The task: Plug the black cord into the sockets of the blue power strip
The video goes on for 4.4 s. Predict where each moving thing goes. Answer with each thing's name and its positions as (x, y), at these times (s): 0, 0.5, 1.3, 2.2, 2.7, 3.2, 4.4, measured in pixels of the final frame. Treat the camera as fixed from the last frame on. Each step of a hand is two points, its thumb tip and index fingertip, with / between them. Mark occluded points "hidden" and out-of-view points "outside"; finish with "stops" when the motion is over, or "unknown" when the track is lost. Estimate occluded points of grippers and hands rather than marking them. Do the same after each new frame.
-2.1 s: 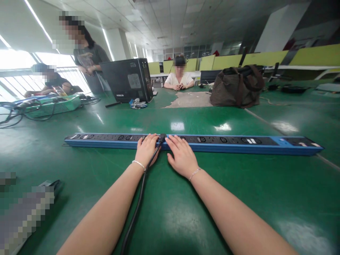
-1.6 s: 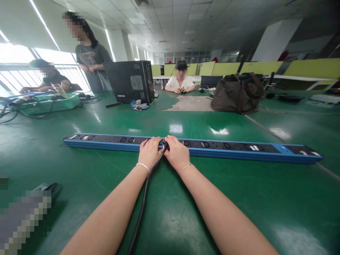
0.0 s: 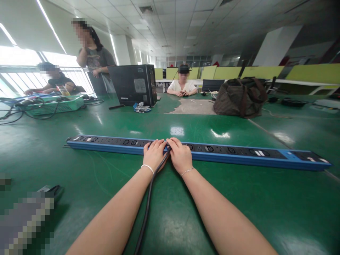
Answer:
black power cord with plug: (150, 188) (191, 188) (208, 192) (205, 194) (206, 194) (207, 195) (260, 202)
right hand: (173, 147)/(167, 139) (205, 142)/(204, 135) (201, 146)/(199, 139) (200, 150)/(198, 143) (200, 150)/(198, 144) (199, 149)/(198, 142) (246, 143)/(243, 138)

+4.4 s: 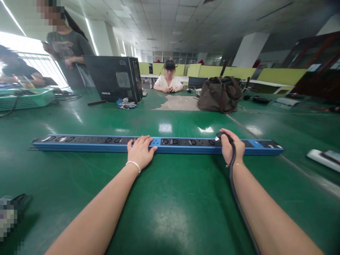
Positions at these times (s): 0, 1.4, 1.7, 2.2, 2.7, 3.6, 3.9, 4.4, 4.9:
black power cord with plug: (232, 184) (234, 187) (238, 187) (234, 189) (235, 187) (279, 190) (275, 190) (272, 191) (266, 191)
right hand: (223, 135)/(220, 130) (222, 143)/(218, 137) (222, 142)/(218, 138) (222, 143)/(219, 136) (223, 142)/(222, 136) (265, 141)/(263, 137) (256, 140)/(254, 137) (252, 141)/(250, 137) (250, 144)/(248, 138)

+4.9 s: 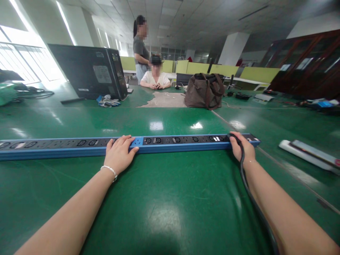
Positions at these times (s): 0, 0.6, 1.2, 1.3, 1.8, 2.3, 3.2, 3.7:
black power cord with plug: (245, 182) (246, 180) (243, 181) (243, 181) (245, 181) (266, 179) (257, 181) (255, 181)
right hand: (231, 139)/(229, 133) (231, 138)/(229, 134) (231, 138)/(229, 134) (231, 138)/(229, 134) (232, 138)/(231, 135) (263, 132)/(258, 130) (242, 137)/(243, 132) (240, 139)/(239, 134)

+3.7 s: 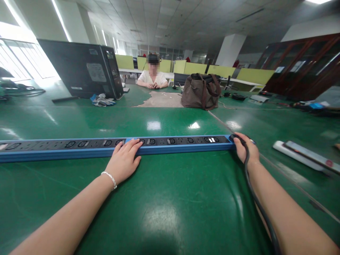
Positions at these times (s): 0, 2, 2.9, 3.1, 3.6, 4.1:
black power cord with plug: (249, 183) (259, 184) (245, 184) (245, 185) (241, 187) (240, 187)
right hand: (235, 140)/(234, 135) (245, 134)/(243, 134) (230, 137)/(229, 132) (230, 137)/(228, 132) (227, 140)/(226, 134) (226, 140)/(225, 135)

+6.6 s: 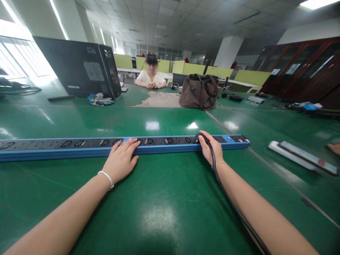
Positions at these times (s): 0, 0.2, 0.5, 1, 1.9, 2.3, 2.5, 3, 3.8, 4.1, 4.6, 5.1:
black power cord with plug: (220, 184) (217, 184) (211, 184) (211, 186) (212, 187) (212, 186) (213, 185) (221, 183) (176, 186) (176, 185) (166, 186) (163, 183)
right hand: (200, 137)/(200, 132) (198, 138)/(197, 133) (197, 140)/(195, 134) (197, 140)/(195, 134) (197, 140)/(195, 134) (197, 140)/(198, 134) (200, 137)/(201, 134) (210, 135)/(212, 130) (161, 138)/(162, 133) (162, 138)/(163, 133) (157, 139)/(158, 133) (158, 141)/(158, 135)

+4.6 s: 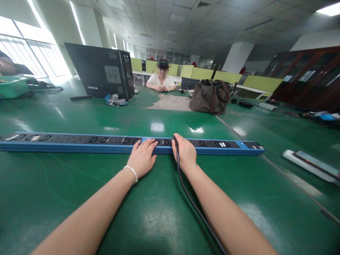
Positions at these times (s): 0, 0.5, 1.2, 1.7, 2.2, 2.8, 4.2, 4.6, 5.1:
black power cord with plug: (183, 186) (179, 183) (180, 184) (180, 183) (179, 182) (180, 182) (192, 177) (165, 180) (148, 182)
right hand: (174, 141)/(174, 135) (175, 143)/(174, 137) (175, 146)/(175, 137) (175, 146)/(175, 137) (176, 146)/(173, 138) (175, 144)/(172, 139) (187, 134)/(187, 127) (154, 141)/(153, 135) (147, 140)/(145, 135)

